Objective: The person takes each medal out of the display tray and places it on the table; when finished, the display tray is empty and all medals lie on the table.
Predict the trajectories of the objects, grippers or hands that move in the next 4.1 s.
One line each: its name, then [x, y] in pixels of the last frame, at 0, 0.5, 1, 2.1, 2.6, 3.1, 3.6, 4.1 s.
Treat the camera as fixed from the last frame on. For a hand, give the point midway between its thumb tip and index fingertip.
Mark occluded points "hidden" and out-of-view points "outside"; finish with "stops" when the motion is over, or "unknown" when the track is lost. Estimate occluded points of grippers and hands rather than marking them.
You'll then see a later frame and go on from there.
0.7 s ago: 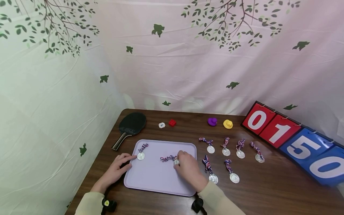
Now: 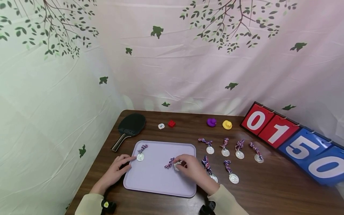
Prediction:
silver medal with striped ribbon: [174, 164] [187, 163] [219, 164] [249, 175] stops
right hand: [177, 166] [190, 166] [223, 166] [253, 179] [217, 166] [167, 167] [142, 167] [139, 164]

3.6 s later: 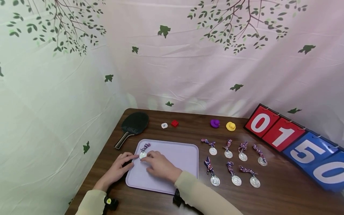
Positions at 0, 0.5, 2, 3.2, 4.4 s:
silver medal with striped ribbon: [144, 152] [144, 152] [149, 156] [169, 161] [234, 168]
right hand: [145, 166] [142, 162] [149, 162] [170, 167] [237, 171]

